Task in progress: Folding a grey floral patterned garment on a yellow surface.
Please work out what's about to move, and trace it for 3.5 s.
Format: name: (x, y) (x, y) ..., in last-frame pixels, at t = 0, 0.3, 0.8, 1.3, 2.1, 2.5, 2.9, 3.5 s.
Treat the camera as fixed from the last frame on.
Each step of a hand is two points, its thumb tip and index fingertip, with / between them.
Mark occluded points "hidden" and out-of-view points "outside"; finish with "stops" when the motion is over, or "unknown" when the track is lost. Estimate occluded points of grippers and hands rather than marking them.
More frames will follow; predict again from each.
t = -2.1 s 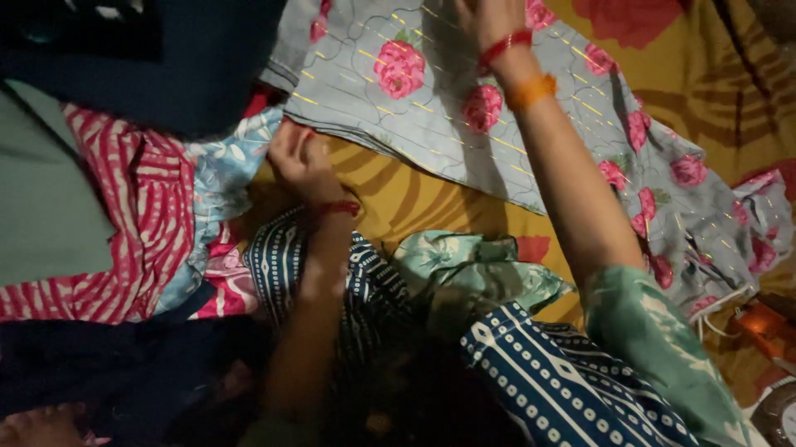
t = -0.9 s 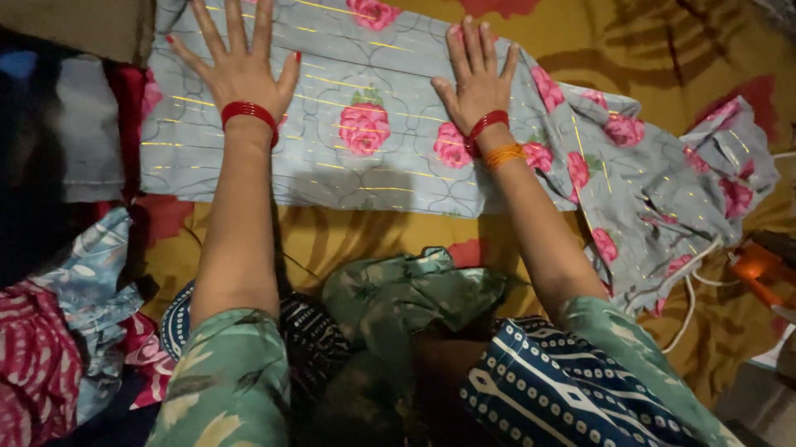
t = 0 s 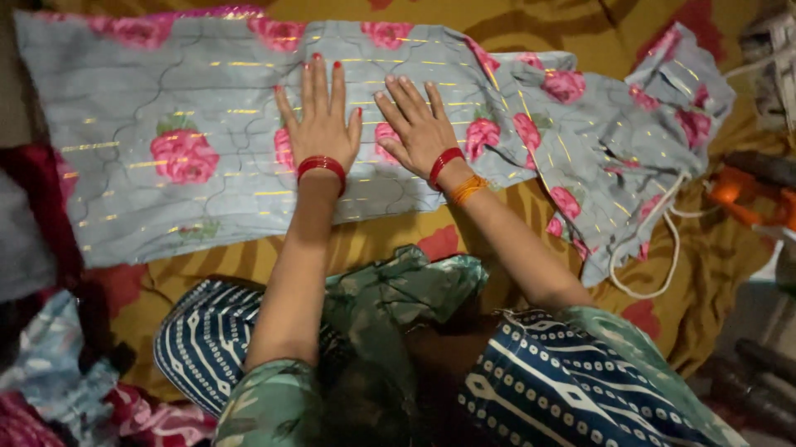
left hand: (356, 111)/(334, 63) (363, 116)/(342, 70) (367, 145)/(341, 95) (367, 188)/(341, 137) (343, 179)/(321, 122) (388, 124)/(385, 113) (419, 53)/(405, 48) (439, 85)/(422, 85)
right hand: (380, 143)/(379, 93) (422, 142)/(432, 98) (445, 185)/(456, 145) (445, 196)/(454, 155) (510, 166)/(498, 112) (470, 113)/(485, 78) (461, 56)/(480, 44) (468, 45)/(484, 52)

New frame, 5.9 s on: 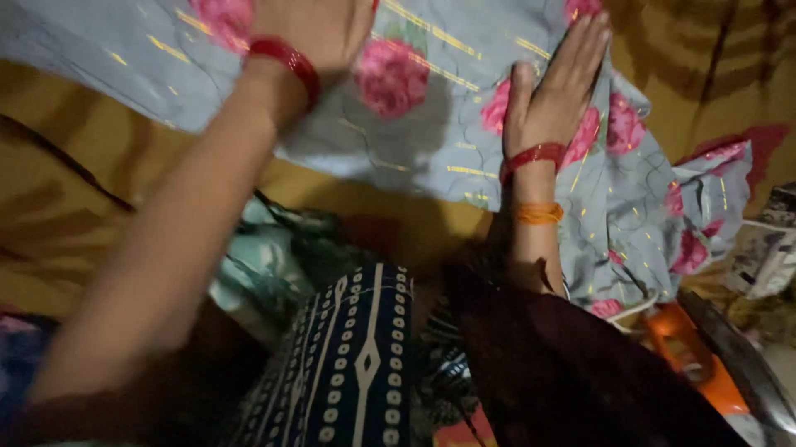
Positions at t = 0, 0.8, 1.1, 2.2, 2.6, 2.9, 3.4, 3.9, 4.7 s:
grey garment with pink roses: (410, 93) (410, 93) (410, 93) (410, 93) (442, 84) (446, 85) (452, 94) stops
right hand: (523, 60)/(589, 18) (457, 50)/outside (468, 57)/outside (466, 78)/(525, 26) (572, 121)/(610, 101) (592, 113)/(602, 115) (599, 149)/(607, 135) (621, 133)/(628, 122) (615, 114)/(626, 100)

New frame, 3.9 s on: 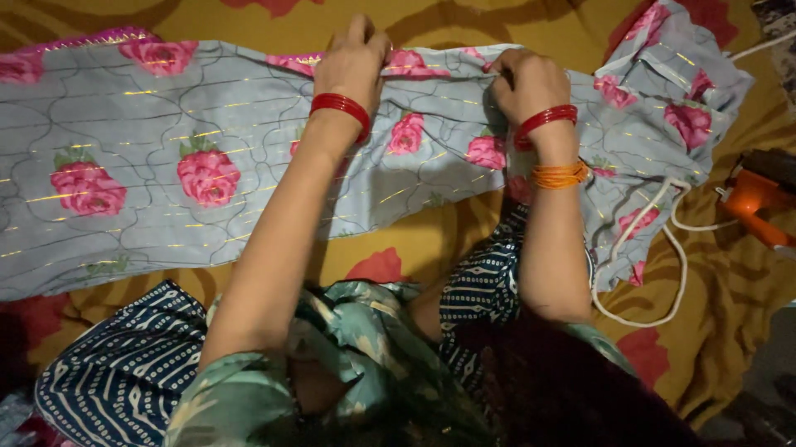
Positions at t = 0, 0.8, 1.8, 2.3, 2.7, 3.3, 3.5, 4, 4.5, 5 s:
grey garment with pink roses: (369, 149) (369, 152) (371, 154) (370, 169) (382, 173) (386, 181) (391, 195) (405, 183) (403, 188) (401, 190)
left hand: (379, 78)/(384, 59) (382, 86)/(375, 62) (373, 86)/(369, 49) (371, 115)/(377, 108) (371, 166)/(377, 158) (372, 185)/(380, 177) (418, 210)/(415, 166) (411, 173)/(410, 154) (407, 177)/(410, 163) (405, 188)/(416, 168)
right hand: (499, 80)/(499, 69) (479, 74)/(475, 62) (454, 88)/(444, 69) (448, 131)/(433, 113) (439, 177)/(433, 162) (468, 194)/(470, 176) (464, 195)/(467, 177) (529, 172)/(541, 163) (465, 200)/(470, 187) (470, 204)/(467, 192)

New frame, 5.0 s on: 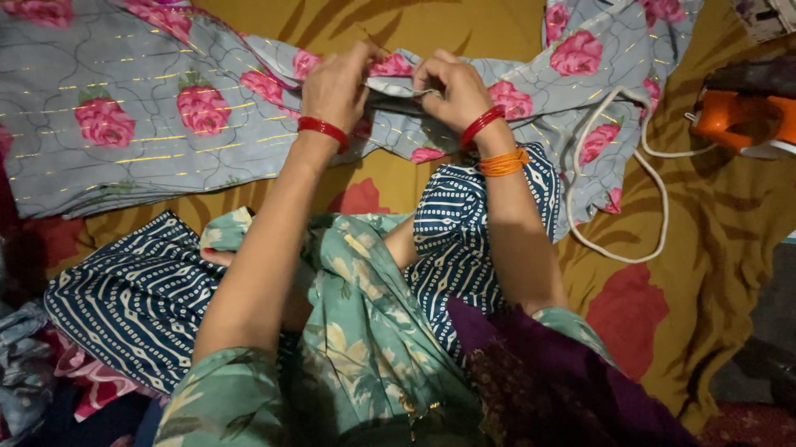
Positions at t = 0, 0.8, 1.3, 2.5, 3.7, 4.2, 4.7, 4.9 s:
left hand: (365, 83)/(370, 55) (353, 92)/(359, 100) (351, 90)/(356, 97) (355, 88)/(352, 67) (354, 89)/(353, 67) (354, 85)/(352, 69) (353, 75)/(350, 58) (347, 67)/(346, 53)
right hand: (427, 97)/(423, 83) (435, 77)/(447, 56) (466, 37)/(471, 31) (465, 84)/(464, 80) (389, 115)/(406, 84) (417, 80)/(414, 80) (406, 110)/(417, 93) (425, 125)/(436, 105)

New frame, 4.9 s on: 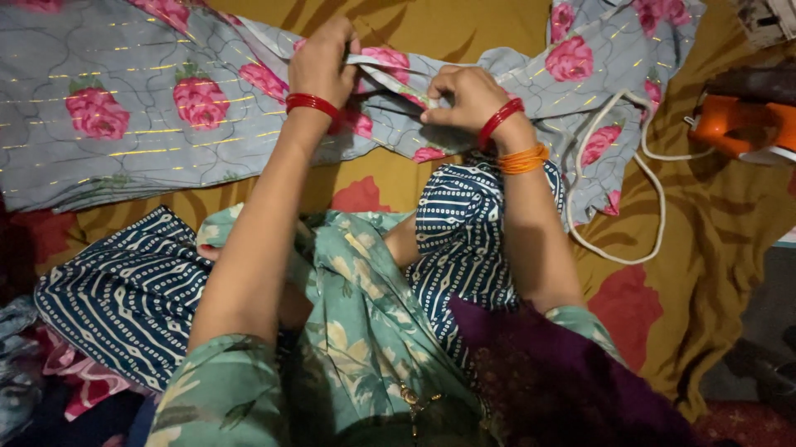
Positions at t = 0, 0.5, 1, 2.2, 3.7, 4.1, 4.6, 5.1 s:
grey garment with pink roses: (379, 114) (391, 111) (356, 111) (400, 108) (394, 105) (411, 89) (410, 82) (418, 55)
left hand: (351, 60)/(350, 45) (365, 67)/(368, 34) (468, 78)/(462, 58) (413, 68)/(403, 52) (402, 56)/(397, 40) (427, 15)/outside outside outside
right hand: (427, 120)/(438, 100) (500, 109)/(514, 100) (500, 121)/(515, 99) (483, 141)/(504, 134) (544, 105)/(543, 89) outside unknown

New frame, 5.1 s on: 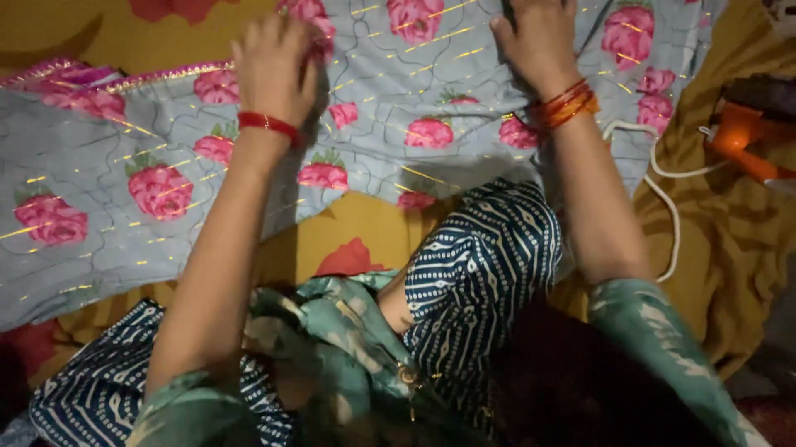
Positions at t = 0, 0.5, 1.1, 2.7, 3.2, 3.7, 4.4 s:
grey garment with pink roses: (367, 124) (360, 134) (371, 147) (350, 132) (335, 126) (326, 126) (314, 126)
left hand: (306, 64)/(309, 42) (356, 196)/(359, 161) (360, 140)/(360, 124) (312, 37)/(301, 21) (262, 79)/(235, 59) (238, 81)/(221, 65) (273, 129)/(232, 95)
right hand: (496, 23)/(505, 7) (386, 203)/(389, 184) (403, 154)/(403, 138) unknown

